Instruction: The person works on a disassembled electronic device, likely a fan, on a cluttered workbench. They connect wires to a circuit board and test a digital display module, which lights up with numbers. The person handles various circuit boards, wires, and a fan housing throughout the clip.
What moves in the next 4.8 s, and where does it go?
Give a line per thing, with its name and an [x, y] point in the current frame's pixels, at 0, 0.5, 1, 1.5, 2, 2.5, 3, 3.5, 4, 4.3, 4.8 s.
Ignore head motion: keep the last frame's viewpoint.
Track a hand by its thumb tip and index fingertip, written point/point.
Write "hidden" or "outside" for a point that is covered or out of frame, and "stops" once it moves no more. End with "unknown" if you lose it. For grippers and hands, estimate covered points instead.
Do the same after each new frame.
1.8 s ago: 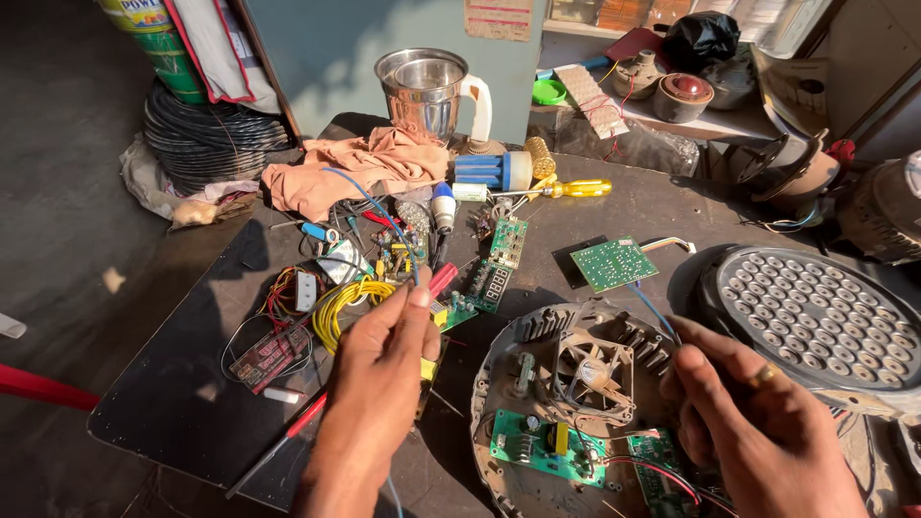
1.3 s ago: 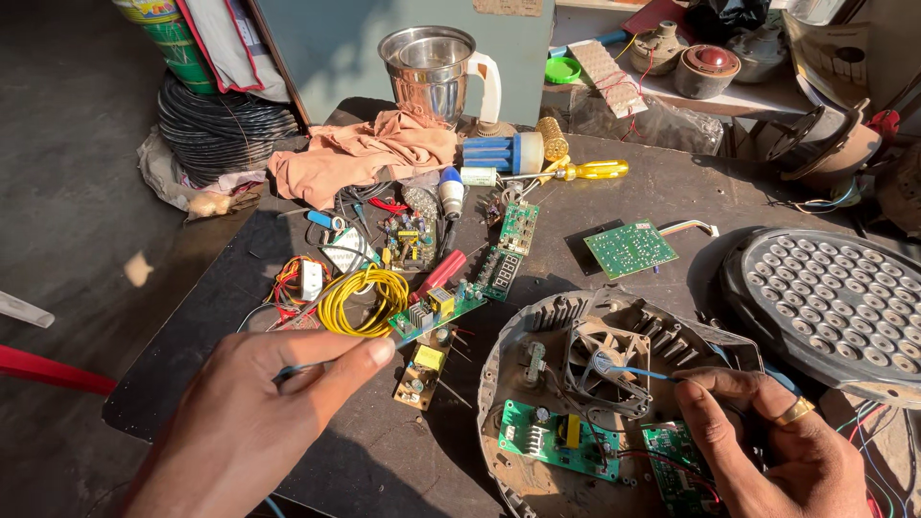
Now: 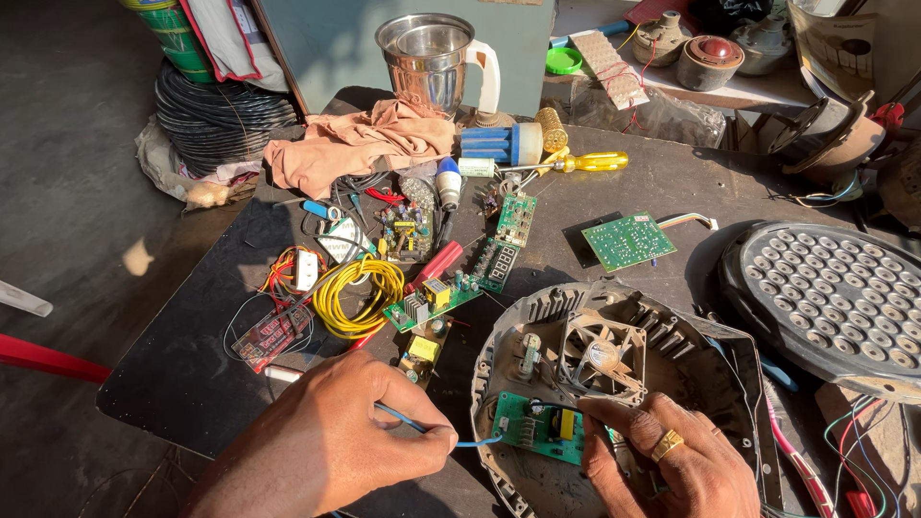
blue test wire: [417, 427] [419, 423] [453, 434] [421, 410] [440, 420] [451, 408] [457, 402] [462, 400] [448, 393] [474, 344] [446, 343]
blue test wire with black tip: [564, 407] [557, 408] [563, 409] [563, 404] [550, 402] [543, 411] [545, 410] [542, 410] [540, 408] hidden hidden
left hand: [432, 471]/[441, 458] [440, 451]/[429, 441] [443, 444]/[432, 429] [475, 424]/[462, 417] [473, 430]/[471, 427] [482, 432]/[483, 424] [488, 417]/[487, 410] [486, 418]/[487, 413] [486, 411]/[480, 404] [453, 361]/[434, 357] [481, 395]/[444, 348]
right hand: [592, 447]/[595, 406] [588, 450]/[591, 407] [595, 449]/[596, 404] [589, 431]/[590, 393] [578, 420]/[577, 389] [573, 433]/[565, 395] [571, 432]/[562, 394] [565, 433]/[552, 398] [566, 434]/[549, 392] [563, 429]/[552, 394] [551, 415]/[538, 391]

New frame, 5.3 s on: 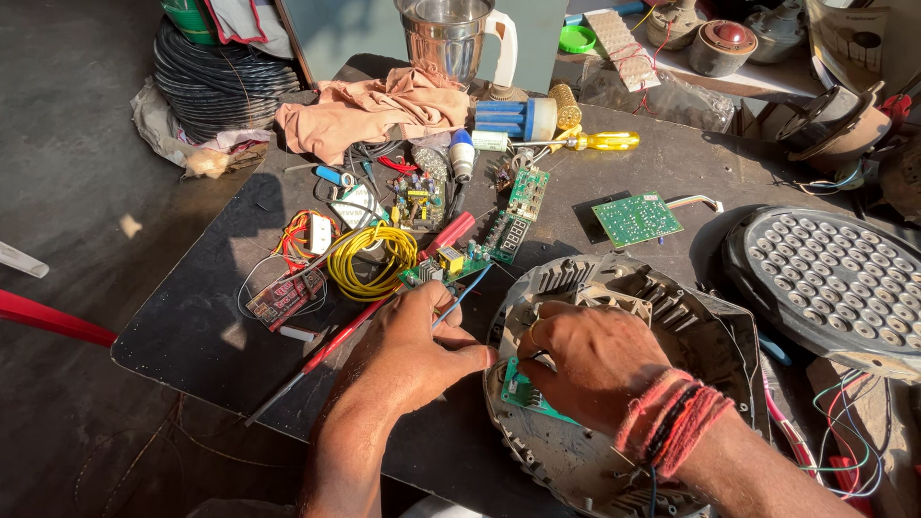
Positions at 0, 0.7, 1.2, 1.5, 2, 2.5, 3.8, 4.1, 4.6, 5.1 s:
blue test wire: [455, 304] [453, 302] [405, 347] [458, 362] [480, 367] stops
left hand: [487, 358]/[451, 310] [481, 360]/[452, 317] [468, 358]/[467, 351] [500, 386]/[490, 377] [501, 384]/[494, 378] [497, 383]/[493, 377] [496, 384]/[489, 378] stops
right hand: [526, 371]/[526, 362] [528, 360]/[535, 345] [716, 396]/[721, 379] [748, 368]/[763, 349] [774, 370]/[767, 364] [780, 366]/[780, 370] [736, 434]/[738, 418] [718, 431]/[729, 418] [712, 447]/[716, 433] [734, 446]/[750, 424]

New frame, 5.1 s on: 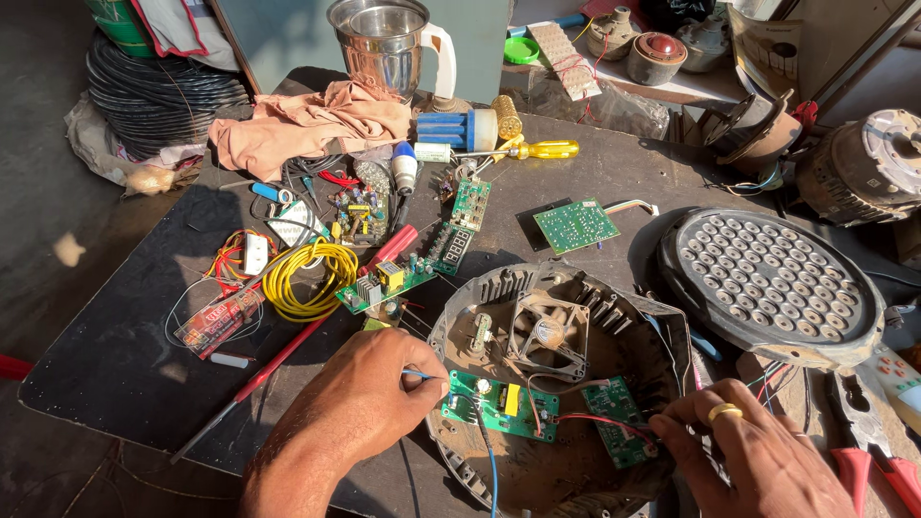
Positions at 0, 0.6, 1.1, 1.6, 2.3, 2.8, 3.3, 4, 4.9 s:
blue test wire: [417, 374] [415, 375] [416, 376] [417, 374] [416, 375] [419, 372] [398, 356] [412, 301] [414, 302]
green digital display board with buttons: [620, 422] [623, 438] [613, 453] [601, 440] [599, 438] [598, 434] [590, 437] stops
left hand: [439, 389]/[425, 389] [442, 390]/[432, 388] [443, 392]/[436, 389] [441, 393]/[435, 385] [442, 390]/[436, 381] [440, 390]/[433, 387] [438, 360]/[431, 358] [409, 307]/[394, 314] [412, 311]/[398, 310]
right hand: [667, 436]/[681, 413] [688, 502]/[682, 482] [657, 515]/[653, 499] [654, 451]/[657, 429] [635, 459]/[638, 431] [575, 451]/[576, 427] [588, 450]/[579, 420] [552, 442]/[561, 422] [561, 444]/[555, 421]

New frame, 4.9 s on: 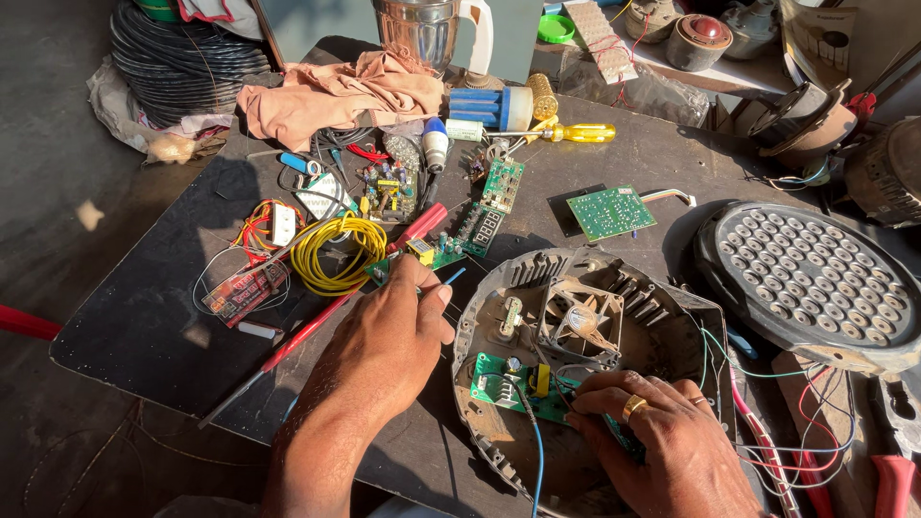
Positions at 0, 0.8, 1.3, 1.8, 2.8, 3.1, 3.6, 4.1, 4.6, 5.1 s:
blue test wire: [446, 282] [447, 282] [444, 282] [495, 300] [498, 305] [500, 305] [499, 309] [499, 313] [488, 306] [447, 331]
left hand: [445, 291]/[429, 290] [441, 294]/[424, 296] [497, 351]/[443, 280] [517, 393]/[483, 331] [514, 386]/[486, 319] [512, 386]/[486, 320] [506, 383]/[481, 297] [508, 396]/[482, 307] [524, 388]/[481, 323] [430, 331]/[428, 343]
right hand: [589, 434]/[583, 410] [593, 422]/[587, 395] [588, 431]/[581, 404] [582, 430]/[577, 402] [585, 433]/[575, 414] [594, 434]/[579, 414] [590, 430]/[582, 397] [632, 364]/[633, 348] [667, 367]/[673, 338] [736, 376]/[734, 361]

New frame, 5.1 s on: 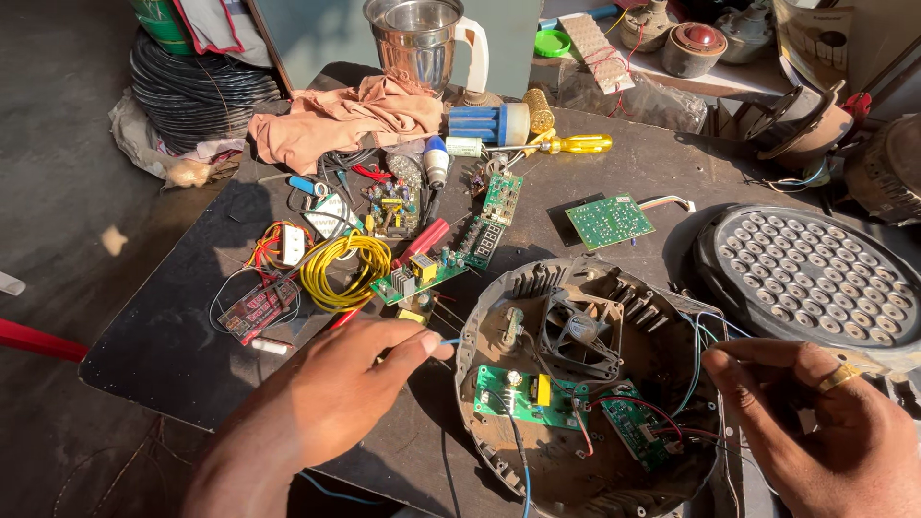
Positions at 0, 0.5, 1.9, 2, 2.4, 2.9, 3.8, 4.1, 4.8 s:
blue test wire: [446, 342] [421, 373] [450, 380] stops
green digital display board with buttons: [642, 424] [642, 424] [642, 424] [642, 424] [642, 424] [642, 424] [642, 424] [650, 426] [679, 412]
left hand: [429, 344]/[428, 355] [462, 386]/[452, 375] [474, 391]/[466, 384] [474, 390]/[468, 383] [472, 385]/[471, 379] [466, 382]/[469, 371] [467, 386]/[469, 376] [471, 389]/[464, 383] [474, 393]/[462, 390]
right hand: [734, 381]/[731, 365] [655, 414]/[643, 380] [702, 416]/[700, 401] [696, 416]/[691, 397] [702, 426]/[702, 404] [698, 432]/[696, 415] [697, 423]/[700, 416] [684, 431]/[687, 409] [680, 362]/[690, 351]

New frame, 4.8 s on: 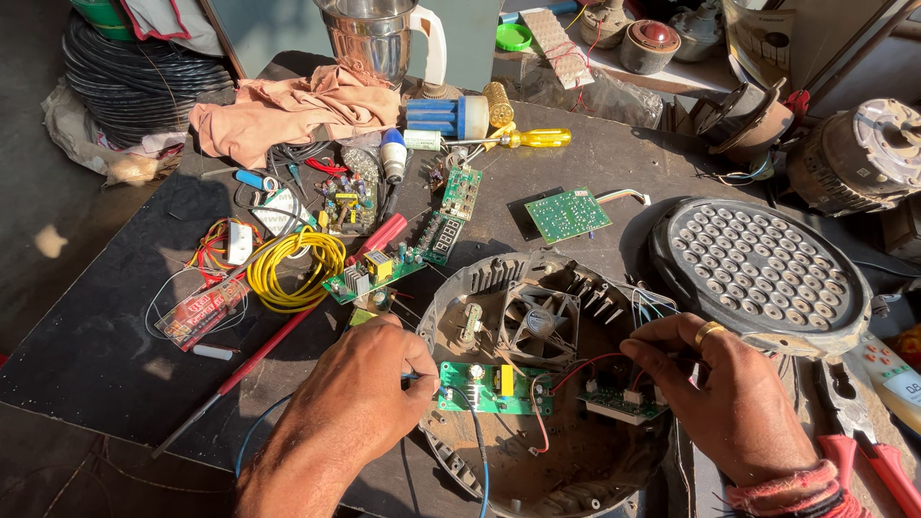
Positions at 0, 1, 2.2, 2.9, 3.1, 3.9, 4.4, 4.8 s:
green digital display board with buttons: [623, 401] [619, 409] [642, 367] [640, 355] [638, 356] [635, 357] [640, 364] [643, 368]
right hand: [631, 352]/[640, 341] [665, 439]/[655, 419] [708, 361]/[699, 352] [705, 370]/[690, 339] [700, 387]/[695, 352] [691, 390]/[693, 348] [681, 390]/[681, 350] [680, 397]/[685, 358]

